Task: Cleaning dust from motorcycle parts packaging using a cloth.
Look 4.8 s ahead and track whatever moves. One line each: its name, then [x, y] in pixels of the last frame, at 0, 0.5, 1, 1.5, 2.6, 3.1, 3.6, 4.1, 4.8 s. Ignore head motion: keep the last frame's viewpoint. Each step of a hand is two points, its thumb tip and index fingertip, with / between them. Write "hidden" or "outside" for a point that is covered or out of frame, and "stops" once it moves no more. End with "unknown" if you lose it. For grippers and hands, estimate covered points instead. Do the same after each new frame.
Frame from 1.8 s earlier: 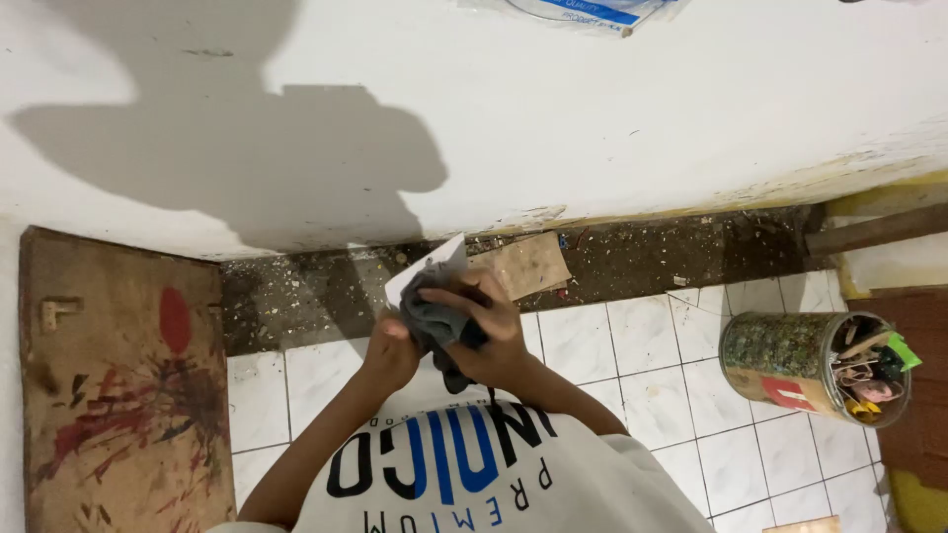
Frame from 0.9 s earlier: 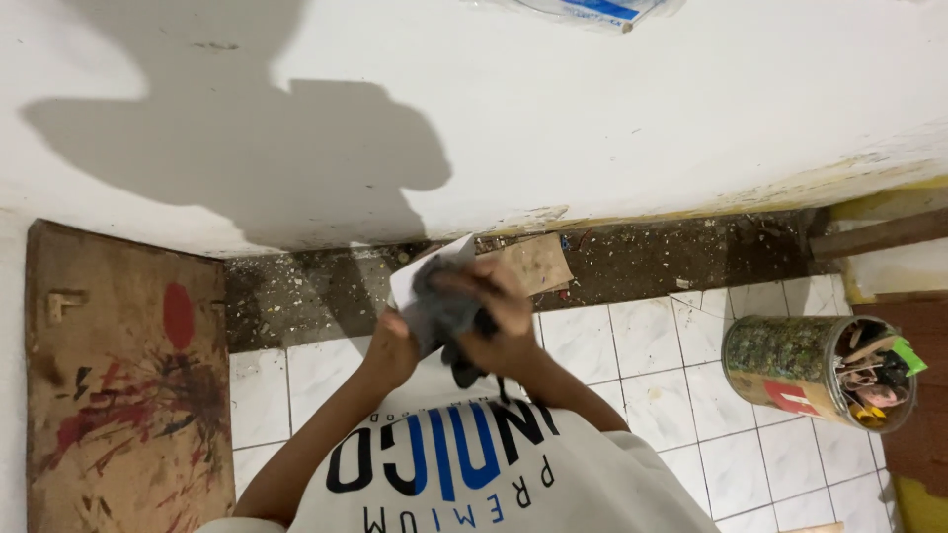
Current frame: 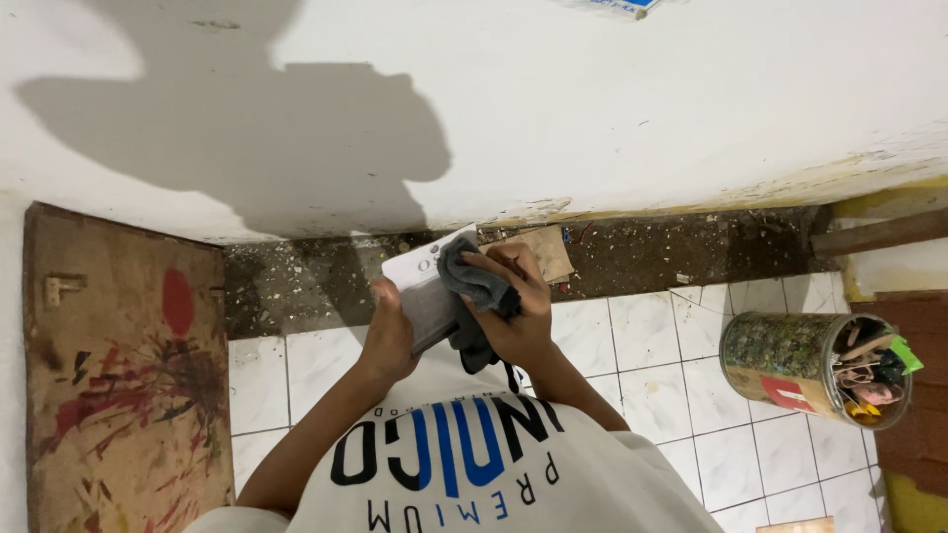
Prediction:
dark gray cloth: [474, 292] [470, 288] [458, 306] [460, 309] [428, 333] [428, 337] [426, 338] [430, 341] [443, 307]
blue OSK brake pad pack: [425, 287] [424, 284] [427, 302] [430, 315] [424, 281] [425, 284] [411, 275] [405, 273] [394, 265]
left hand: [422, 319]/[392, 278] [370, 282]/[397, 271] [440, 307]/[459, 297] [430, 293]/[465, 287] [379, 257]/[429, 257] [375, 250]/[429, 219] [366, 245]/[410, 212] [358, 246]/[394, 211] [338, 248]/[387, 201]
right hand: [464, 282]/[468, 253] [458, 280]/[463, 249] [449, 320]/[441, 278] [444, 316]/[435, 279] [431, 355]/[413, 326] [430, 357]/[409, 327] [436, 355]/[411, 325] [443, 359]/[412, 332] [431, 319]/[428, 285]

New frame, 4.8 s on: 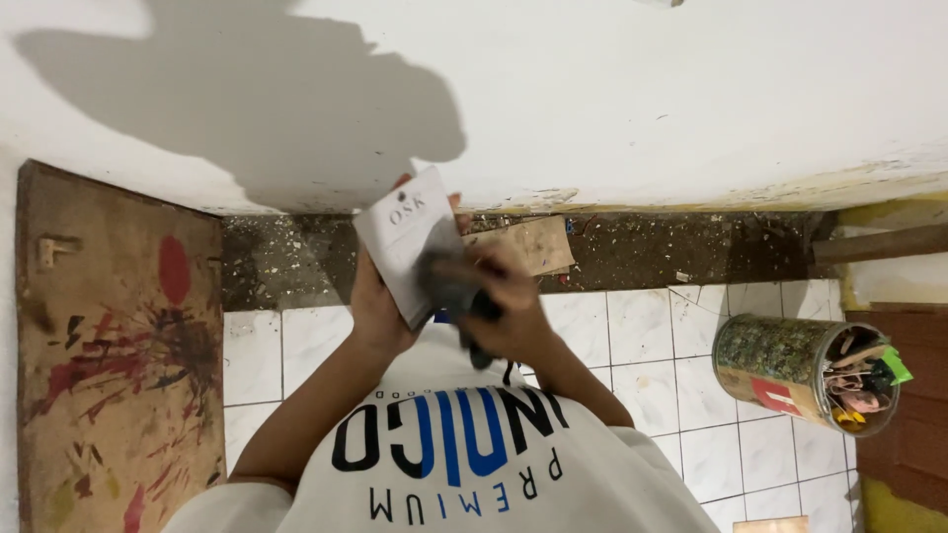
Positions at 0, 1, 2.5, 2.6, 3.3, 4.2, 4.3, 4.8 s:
dark gray cloth: [456, 290] [455, 294] [479, 269] [479, 263] [497, 256] [507, 258] [478, 289] [455, 296]
blue OSK brake pad pack: [409, 244] [402, 242] [433, 273] [431, 270] [446, 266] [445, 244] [457, 222] [427, 231]
left hand: [352, 223]/[405, 177] [378, 239]/[418, 191] [410, 266]/[447, 235] [409, 257]/[444, 230] [430, 254]/[464, 218] [382, 215]/[399, 250] [394, 231]/[425, 222] [352, 240]/[400, 207]
right hand: [443, 302]/[443, 267] [447, 309]/[440, 271] [469, 258]/[472, 220] [472, 251]/[476, 217] [490, 251]/[497, 213] [495, 253]/[506, 224] [461, 299]/[465, 261] [451, 322]/[447, 274]

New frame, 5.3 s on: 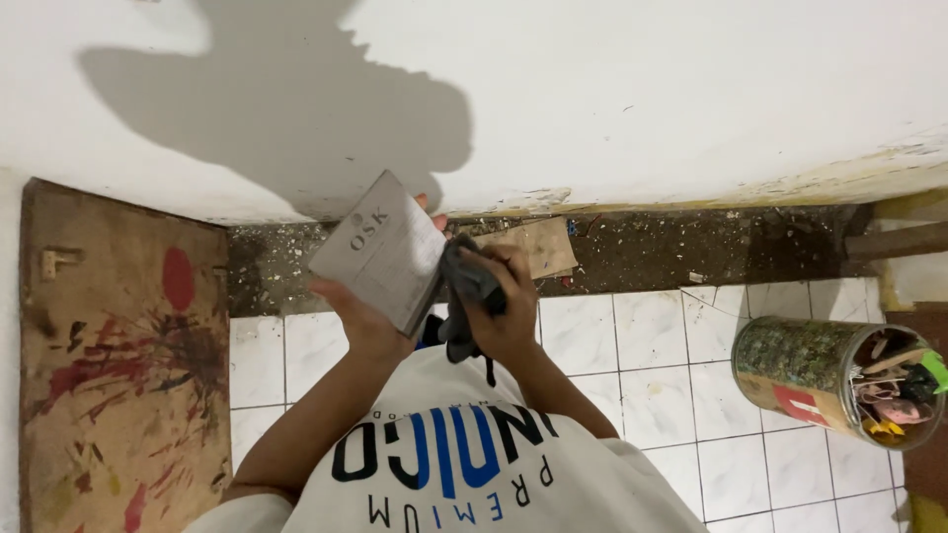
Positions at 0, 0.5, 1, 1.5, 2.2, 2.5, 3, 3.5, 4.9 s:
dark gray cloth: [468, 290] [442, 328] [440, 333] [465, 290] [469, 290] [440, 324] [478, 293] [477, 293] [462, 311]
blue OSK brake pad pack: [381, 253] [376, 246] [385, 254] [402, 274] [424, 290] [423, 286] [434, 304] [433, 304] [426, 312]
left hand: [296, 294]/[397, 198] [286, 267]/[387, 191] [289, 272]/[396, 199] [338, 292]/[396, 256] [372, 280]/[412, 286] [364, 246]/[435, 254] [398, 277]/[441, 258] [422, 283]/[453, 260] [400, 311]/[454, 284]
right hand: [463, 279]/[465, 249] [431, 339]/[429, 304] [437, 349]/[425, 311] [457, 289]/[455, 255] [461, 281]/[461, 254] [436, 337]/[429, 298] [469, 282]/[473, 251] [467, 277]/[475, 250] [456, 310]/[449, 278]

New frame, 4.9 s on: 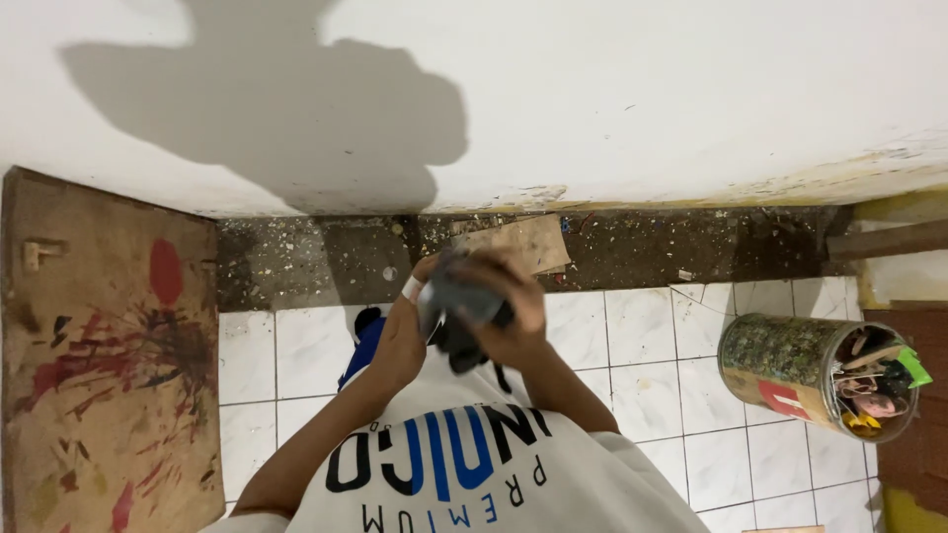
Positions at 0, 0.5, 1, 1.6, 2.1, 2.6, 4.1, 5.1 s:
dark gray cloth: [462, 303] [462, 313] [448, 335] [482, 288] [459, 314] [431, 338] [450, 322] [435, 355]
blue OSK brake pad pack: [427, 303] [435, 284] [436, 282] [429, 301] [420, 287] [419, 276] [392, 279] [369, 257]
left hand: [399, 302]/[455, 276] [407, 283]/[454, 255] [417, 283]/[459, 255] [392, 296]/[447, 258] [405, 276]/[418, 248] [364, 273]/[407, 268] [321, 281]/[397, 244] [302, 253]/[363, 203]
right hand: [456, 302]/[450, 269] [449, 323]/[445, 279] [440, 356]/[428, 311] [466, 278]/[474, 243] [435, 315]/[439, 279] [418, 355]/[407, 315] [433, 333]/[430, 294] [430, 373]/[413, 338]

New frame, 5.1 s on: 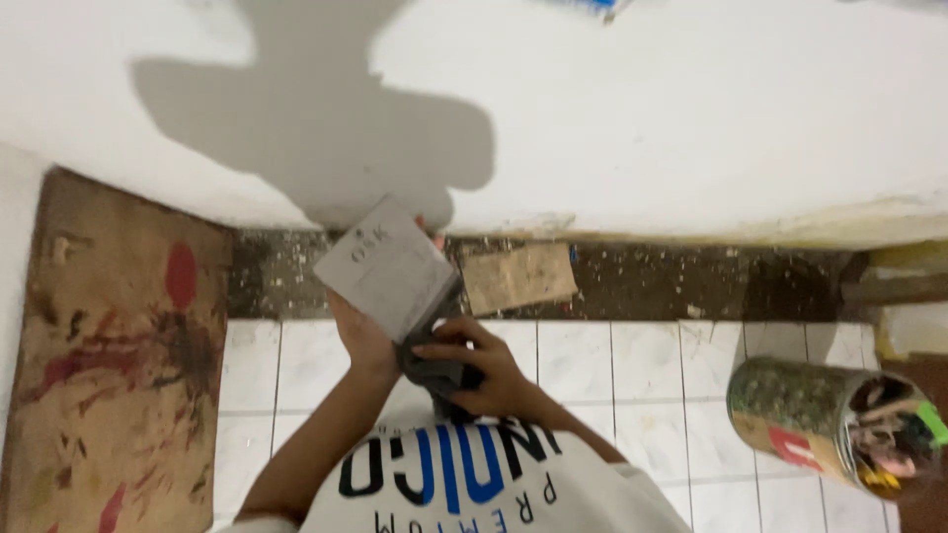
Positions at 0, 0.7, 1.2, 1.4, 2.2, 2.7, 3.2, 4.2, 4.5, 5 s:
dark gray cloth: [440, 369] [496, 327] [485, 319] [477, 317] [455, 307] [451, 303] [451, 310] [441, 308] [447, 305] [461, 319]
blue OSK brake pad pack: [385, 268] [379, 286] [349, 251] [298, 244] hidden hidden hidden hidden hidden hidden
left hand: [323, 259]/[383, 216] [337, 257]/[394, 231] [338, 246]/[329, 190] [279, 221]/[275, 209] outside outside outside outside outside unknown
right hand: [433, 386]/[420, 350] [488, 300]/[489, 273] [481, 289]/[481, 277] [473, 288]/[471, 277] [453, 276]/[455, 268] [451, 273]/[451, 267] [450, 282]/[451, 274] [439, 281]/[443, 273] [443, 292]/[446, 275] [458, 309]/[459, 300]

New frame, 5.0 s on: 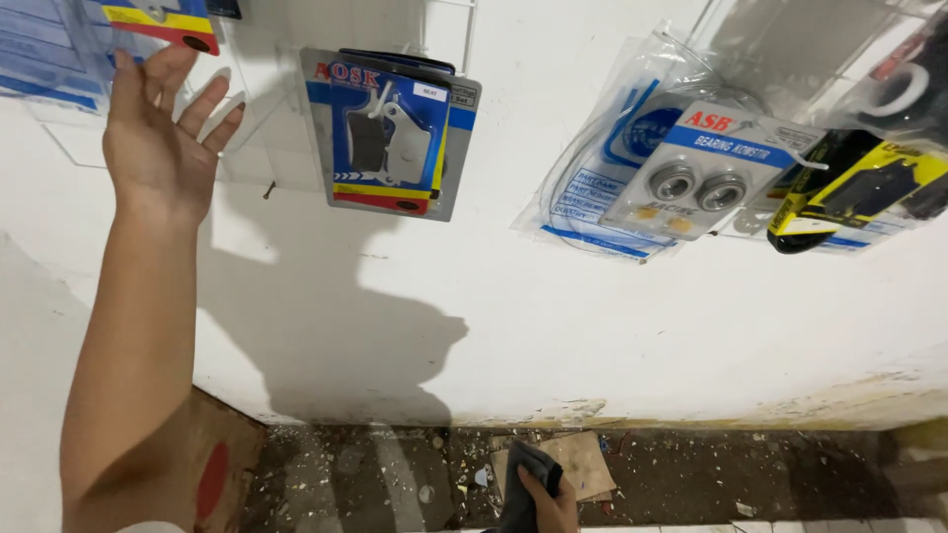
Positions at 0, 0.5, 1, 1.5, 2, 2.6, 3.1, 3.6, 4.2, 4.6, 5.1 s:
dark gray cloth: [527, 483] [534, 483] [532, 478] [535, 476] [533, 477] [527, 495] [542, 526] [552, 497] [540, 517] [541, 514] [534, 521]
blue OSK brake pad pack: [159, 18] [159, 18] [159, 18] outside [87, 18] [91, 123] [363, 383] [513, 469] [501, 457] stops
left hand: [118, 66]/[172, 61] [148, 57]/[201, 47] [84, 58]/[189, 21] [124, 12]/[154, 13] [71, 20]/[111, 22] [47, 155]/[100, 127] [369, 445]/[361, 412] [507, 524]/[519, 512] [504, 503]/[505, 514] [502, 508]/[504, 518] [500, 517]/[501, 521]
right hand: [524, 472]/[523, 463] [533, 470]/[531, 464] [531, 465]/[530, 459] [534, 466]/[532, 461] [534, 462]/[530, 457] [528, 468]/[525, 462] [542, 493]/[540, 486] [543, 494]/[547, 461] [529, 520]/[526, 483] [532, 527]/[529, 485] outside/[521, 494]

